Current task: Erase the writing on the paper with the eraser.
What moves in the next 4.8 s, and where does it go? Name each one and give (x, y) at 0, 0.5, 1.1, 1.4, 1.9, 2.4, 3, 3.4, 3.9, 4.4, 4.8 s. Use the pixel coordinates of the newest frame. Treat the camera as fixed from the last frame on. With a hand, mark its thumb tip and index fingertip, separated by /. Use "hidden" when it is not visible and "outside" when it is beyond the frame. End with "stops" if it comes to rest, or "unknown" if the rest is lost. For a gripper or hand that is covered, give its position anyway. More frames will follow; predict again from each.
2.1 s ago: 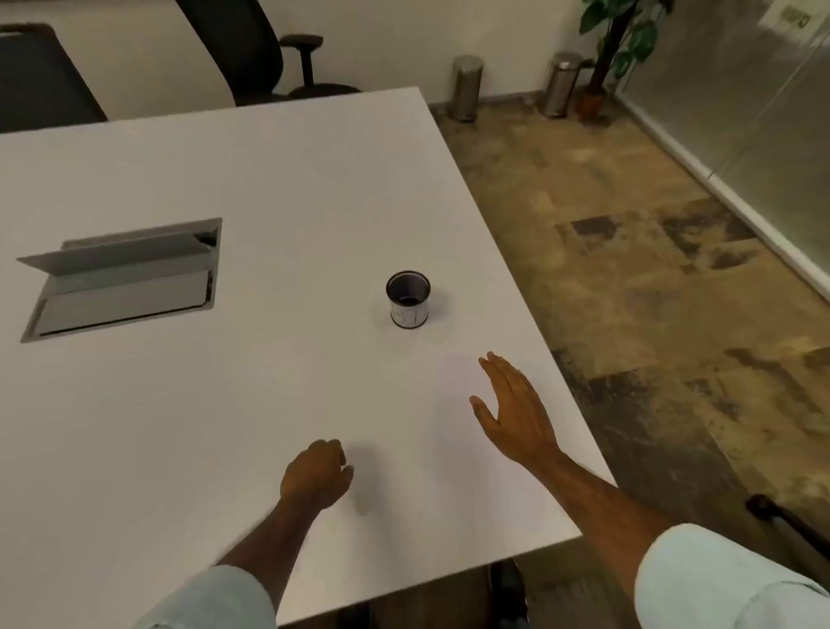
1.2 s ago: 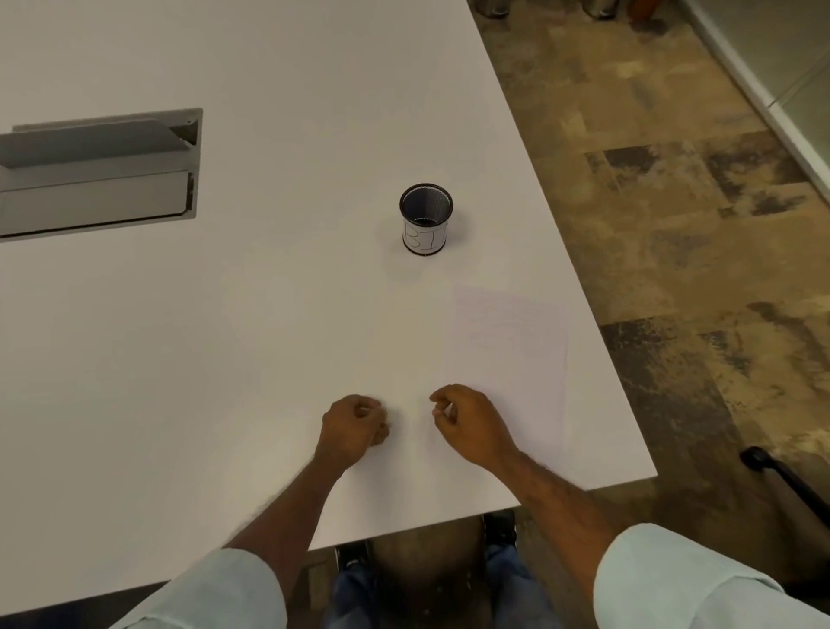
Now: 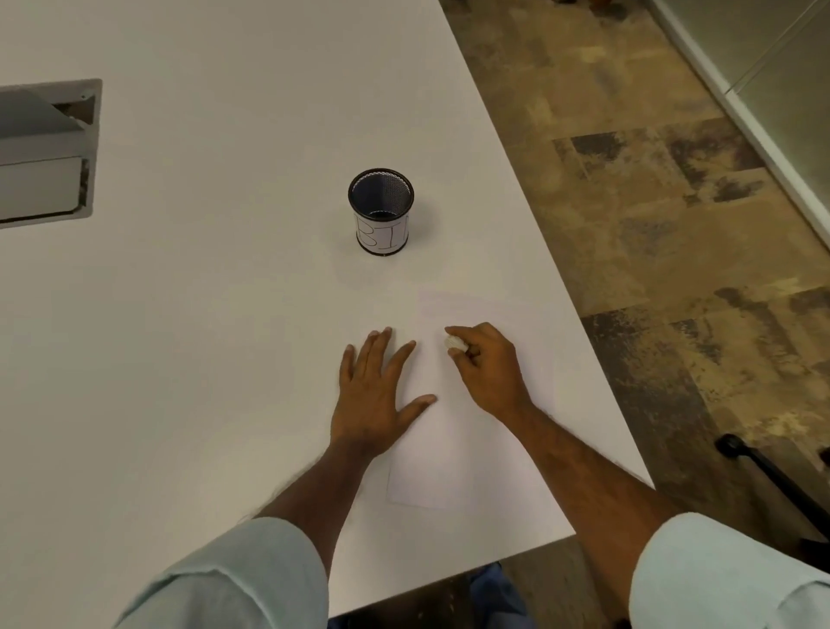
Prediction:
small white eraser: (456, 344) (438, 368) (459, 319) (441, 356) (429, 354) (424, 348) (415, 331) (436, 303) (452, 305) (467, 290) (445, 318)
left hand: (432, 392)/(407, 340) (428, 395)/(419, 374) (429, 395)/(421, 376) (428, 396)/(420, 376) (429, 395)/(419, 378) (428, 394)/(420, 377) (429, 395)/(422, 375) (427, 395)/(419, 376) (428, 395)/(417, 381) stops
right hand: (452, 343)/(452, 326) (438, 369)/(435, 361) (463, 320)/(461, 317) (441, 353)/(447, 356) (433, 359)/(437, 357) (428, 354)/(432, 355) (420, 332)/(427, 335) (436, 303)/(440, 302) (451, 308)/(449, 296) (466, 294)/(466, 283) (449, 321)/(445, 312)

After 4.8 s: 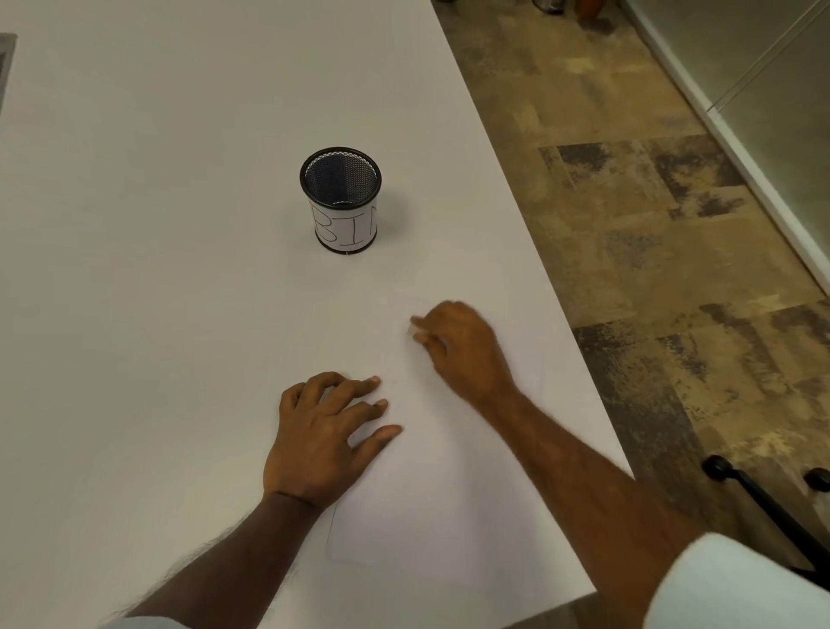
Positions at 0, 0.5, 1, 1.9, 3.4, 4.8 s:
small white eraser: (416, 329) (403, 360) (407, 405) (472, 305) (500, 318) (421, 343)
left hand: (392, 427)/(378, 410) (393, 427)/(379, 410) (392, 428)/(378, 410) (394, 427)/(380, 410) (454, 449)/(406, 353) (454, 448)/(406, 355)
right hand: (422, 333)/(417, 322) (409, 364)/(404, 352) (414, 407)/(408, 396) (470, 310)/(470, 298) (498, 323)/(500, 316) (421, 343)/(421, 332)

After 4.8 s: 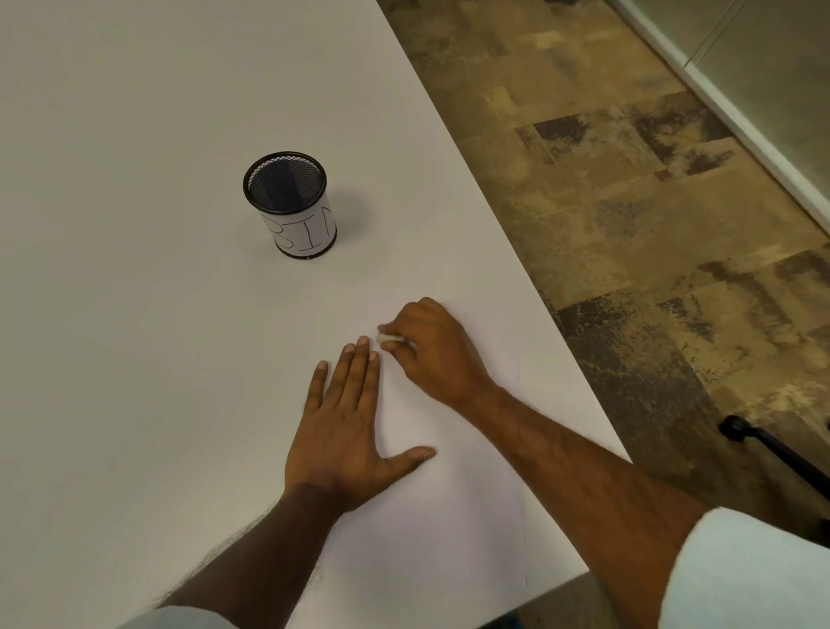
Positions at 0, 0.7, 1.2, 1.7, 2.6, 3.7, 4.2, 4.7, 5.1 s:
small white eraser: (389, 338) (376, 295) (448, 385) (459, 297) (447, 399) (485, 331) (432, 337) (425, 338) (416, 335)
left hand: (429, 440)/(375, 352) (429, 440)/(375, 353) (431, 445)/(375, 352) (433, 449)/(373, 351) (436, 454)/(373, 354) (485, 434)/(396, 336) stops
right hand: (389, 339)/(388, 327) (376, 296)/(375, 287) (444, 386)/(443, 376) (454, 299)/(456, 295) (442, 401)/(443, 394) (479, 335)/(482, 329) (429, 340)/(435, 337) (424, 341)/(429, 338) (415, 335)/(417, 328)

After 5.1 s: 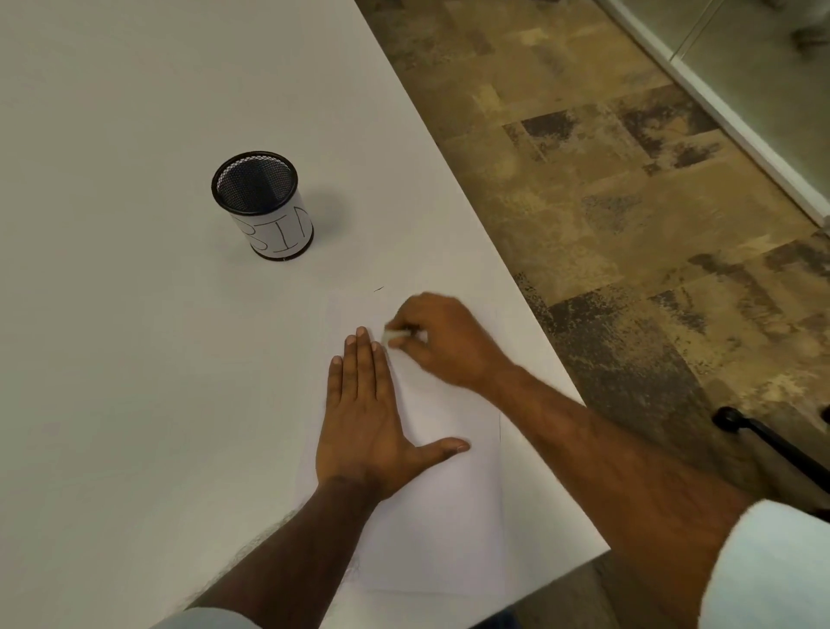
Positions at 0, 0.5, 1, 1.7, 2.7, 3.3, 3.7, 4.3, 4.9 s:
small white eraser: (394, 335) (452, 331) (470, 300) (449, 313) (425, 344) (458, 408) (467, 294) (487, 303) (475, 337)
right hand: (393, 334)/(395, 327) (445, 331)/(450, 324) (466, 302)/(470, 299) (446, 315)/(452, 313) (422, 348)/(422, 342) (453, 414)/(452, 404) (464, 297)/(468, 293) (483, 305)/(490, 304) (472, 338)/(478, 335)

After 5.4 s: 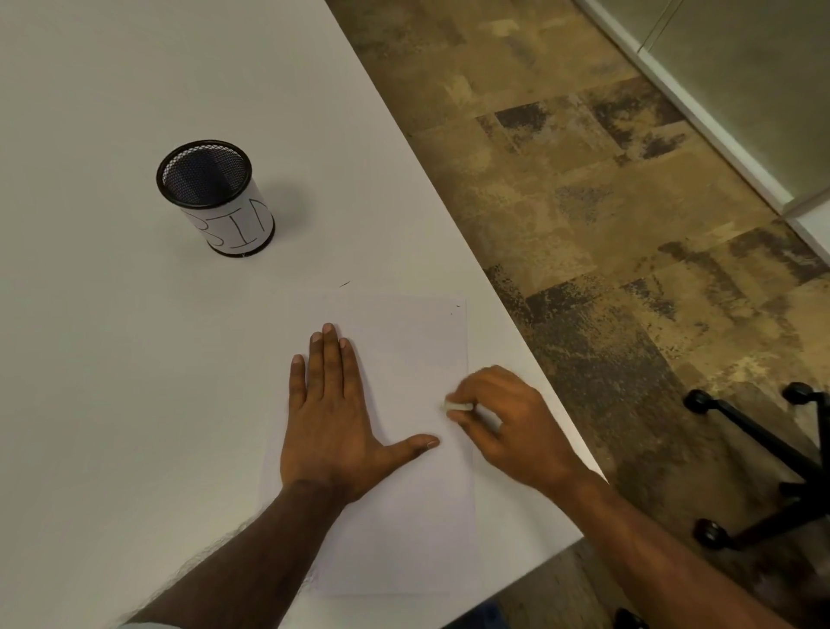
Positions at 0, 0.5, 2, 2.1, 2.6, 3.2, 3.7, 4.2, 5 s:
small white eraser: (458, 406) (471, 296) (469, 299) (457, 347) (462, 285) (489, 326) (479, 361) (475, 334) (461, 303)
sheet of white paper: (372, 437) (372, 437) (372, 437) (372, 437) (372, 437) (372, 437) (363, 455) (308, 509) (300, 510)
left hand: (435, 431)/(340, 334) (436, 432)/(341, 334) (437, 432)/(338, 332) (435, 431)/(339, 332) (437, 433)/(338, 332) (432, 424)/(351, 334) (382, 418)/(363, 399) (335, 479)/(315, 462) (326, 498)/(308, 474)
right hand: (454, 405)/(457, 398) (467, 298)/(471, 292) (462, 302)/(468, 296) (451, 349)/(457, 342) (458, 290)/(463, 285) (488, 327)/(494, 300) (477, 360)/(478, 333) (464, 336)/(467, 333) (459, 310)/(459, 283)

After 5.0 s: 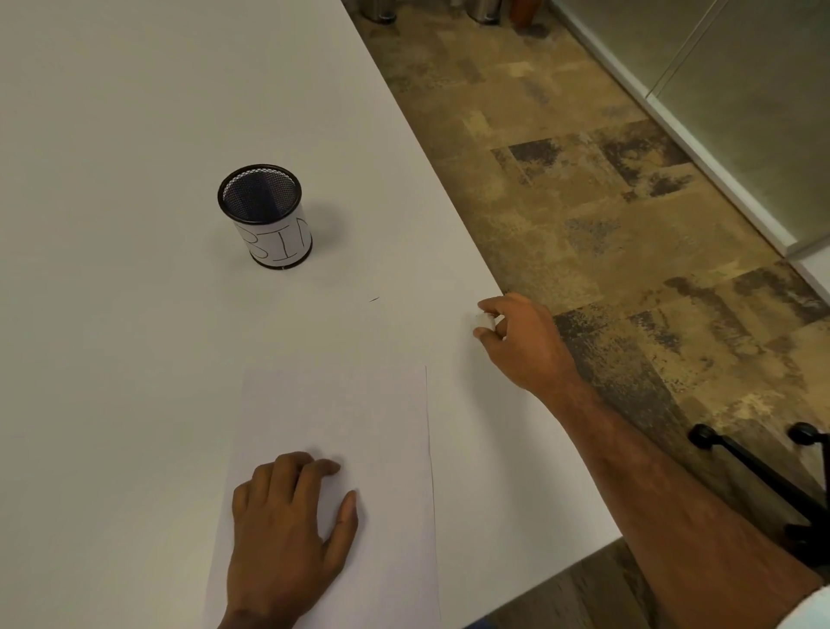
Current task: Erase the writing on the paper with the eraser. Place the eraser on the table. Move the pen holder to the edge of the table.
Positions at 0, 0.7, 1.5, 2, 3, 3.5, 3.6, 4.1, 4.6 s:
small white eraser: (484, 322) (507, 331) (504, 304) (424, 347) (432, 351) (432, 351) (432, 351) hidden hidden
sheet of white paper: (328, 506) (300, 491) (307, 465) stops
black mesh pen holder with white label: (267, 217) (267, 217) (267, 217) (267, 217) (267, 216) (446, 242) (502, 250) (584, 327) (549, 337)
left hand: (352, 496)/(333, 474) (321, 467)/(297, 449) (317, 467)/(298, 449) (320, 467)/(302, 451) (302, 220)/(230, 188) (475, 266)/(425, 204) (535, 282)/(482, 214) (475, 316)/(412, 285) (526, 329)/(443, 284)
right hand: (480, 328)/(481, 304) (505, 330)/(504, 302) (503, 304)/(495, 286) (418, 352)/(426, 340) (460, 332)/(461, 315) (466, 308)/(500, 244) (484, 311)/(526, 236) (555, 355)/(596, 301) (529, 365)/(558, 313)

